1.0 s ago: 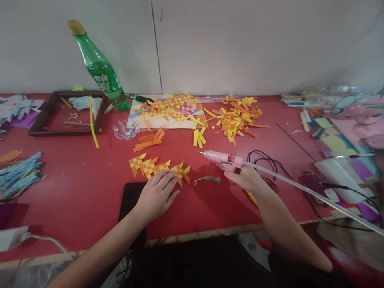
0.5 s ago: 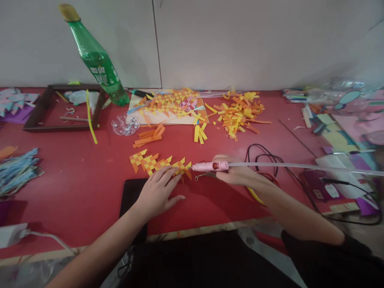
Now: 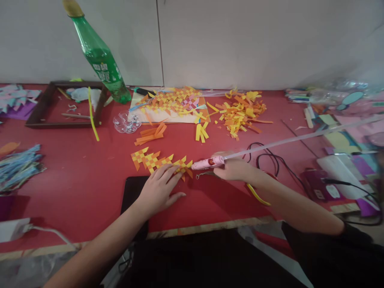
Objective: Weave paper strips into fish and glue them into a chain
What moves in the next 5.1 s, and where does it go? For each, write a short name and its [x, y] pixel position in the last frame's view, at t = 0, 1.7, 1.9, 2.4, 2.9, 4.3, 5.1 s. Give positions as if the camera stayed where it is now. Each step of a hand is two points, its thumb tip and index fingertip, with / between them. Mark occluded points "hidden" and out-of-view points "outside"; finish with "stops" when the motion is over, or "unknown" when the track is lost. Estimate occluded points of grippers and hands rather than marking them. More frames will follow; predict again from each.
pink hot glue gun: [210, 163] [207, 160] [207, 160] [215, 152] [230, 151] stops
small tassel with metal ring: [206, 173] [206, 173] [206, 173] [206, 173] [206, 173] [202, 182] [199, 182]
left hand: [183, 192]/[183, 172] [183, 192]/[182, 173] [183, 192]/[183, 173] [183, 192]/[182, 172] [183, 192]/[182, 172] [192, 179]/[196, 178] [192, 178]/[187, 190]
right hand: [218, 167]/[217, 167] [216, 166]/[202, 165] [215, 164]/[206, 165] [224, 159]/[222, 158] [236, 158]/[245, 163] [199, 183]/[197, 183] [198, 184]/[193, 184]

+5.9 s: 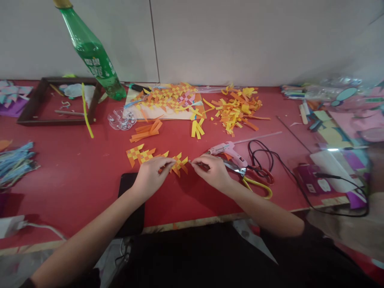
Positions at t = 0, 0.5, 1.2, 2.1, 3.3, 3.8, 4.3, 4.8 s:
small tassel with metal ring: [196, 163] [188, 169] [189, 167] [190, 167] [190, 169] [193, 166] [189, 165] [189, 165]
left hand: [173, 164]/[175, 165] [181, 169]/[182, 166] [185, 166]/[181, 163] [186, 163]/[184, 159] [186, 172]/[179, 164] [179, 165]/[178, 166] [176, 170]/[180, 169] [175, 170]/[180, 166]
right hand: [194, 164]/[192, 166] [186, 170]/[184, 171] [190, 169]/[188, 168] [191, 170]/[186, 169] [191, 171]/[187, 170] [190, 167]/[188, 168] [185, 165]/[183, 166] [185, 166]/[183, 167]

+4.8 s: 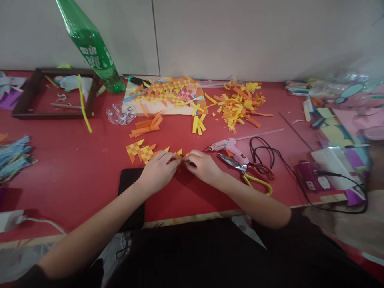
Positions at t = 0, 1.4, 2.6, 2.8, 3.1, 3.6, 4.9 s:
left hand: [176, 166]/[181, 162] [176, 167]/[178, 164] [175, 166]/[182, 162] [174, 167]/[182, 162] [175, 166]/[183, 159] [176, 162]/[181, 153] [181, 191]/[195, 171]
right hand: [186, 162]/[184, 163] [189, 162]/[186, 163] [190, 162]/[188, 163] [191, 162]/[188, 163] [191, 162]/[188, 164] [193, 162]/[190, 163] [200, 164]/[200, 172]

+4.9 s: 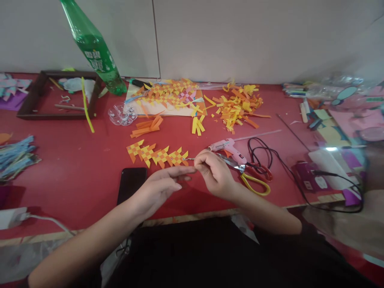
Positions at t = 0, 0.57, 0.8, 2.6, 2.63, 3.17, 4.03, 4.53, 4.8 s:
woven paper fish chain: [157, 156] [157, 156] [157, 156] [150, 135] [147, 132] [170, 58] [168, 88] [164, 91] [164, 91]
small tassel with metal ring: [191, 159] [191, 159] [191, 159] [188, 147] [187, 146] hidden hidden hidden hidden
left hand: [180, 188]/[194, 170] [175, 186]/[191, 169] [176, 187]/[192, 170] [139, 129]/[126, 116] [138, 125]/[125, 112] [167, 13]/[158, 16] [153, 76]/[146, 70] [160, 139]/[154, 125] [157, 141]/[152, 127]
right hand: [198, 163]/[199, 171] [200, 168]/[194, 168] [199, 169]/[194, 168] [198, 152]/[194, 152] [197, 153]/[193, 153] [180, 167]/[177, 168] [180, 172]/[175, 172] [224, 149]/[222, 147] [236, 157]/[235, 152]

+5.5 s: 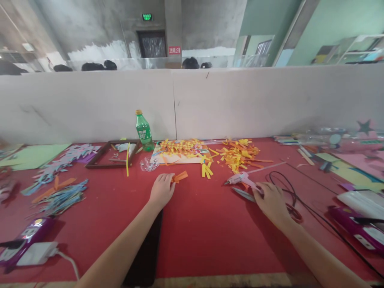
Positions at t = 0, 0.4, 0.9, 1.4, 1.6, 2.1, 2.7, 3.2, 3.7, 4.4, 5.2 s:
bunch of orange paper strips: [178, 177] [180, 182] [172, 181] stops
single orange paper strip: hidden hidden hidden [197, 184] [194, 179] [196, 181] [192, 178] [202, 199] [201, 194] [204, 194] [195, 181]
left hand: [176, 181]/[175, 174] [176, 182]/[176, 176] [181, 184]/[186, 181] [197, 182]/[200, 187] [195, 180]/[198, 187] [196, 183]/[200, 187] [196, 179]/[195, 187] [200, 185]/[194, 185] [192, 174]/[194, 179] [195, 180]/[193, 183] [190, 196]/[191, 202]
right hand: [254, 188]/[254, 185] [236, 191]/[232, 185] [191, 196]/[186, 188] [197, 185]/[198, 186] [199, 190]/[196, 187] [199, 200]/[193, 200] [203, 199]/[201, 202] [198, 191]/[202, 197] [198, 188]/[202, 191] [199, 185]/[201, 186] [195, 177]/[195, 175]

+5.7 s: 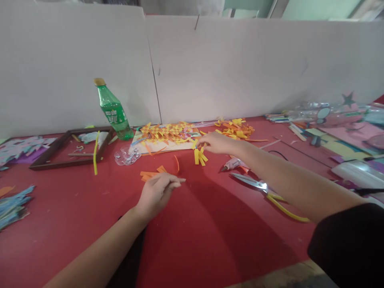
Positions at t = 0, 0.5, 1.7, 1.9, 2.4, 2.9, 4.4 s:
bunch of orange paper strips: [153, 174] [153, 174] [153, 174] [153, 174] [153, 174] [153, 174] [162, 176]
bunch of yellow paper strips: [200, 156] [195, 169] [195, 187] [196, 187] [196, 187] [196, 187] [191, 195]
left hand: [179, 182]/[180, 185] [176, 181]/[177, 186] [196, 212]/[197, 201] [196, 216]/[199, 199] [197, 223]/[200, 199] [197, 224]/[200, 200] [159, 175]/[163, 174]
right hand: [204, 147]/[196, 149] [208, 189]/[197, 188] [203, 175]/[198, 176] [202, 158]/[199, 158] [199, 152]/[201, 150] [208, 141]/[207, 135] [191, 189]/[186, 191]

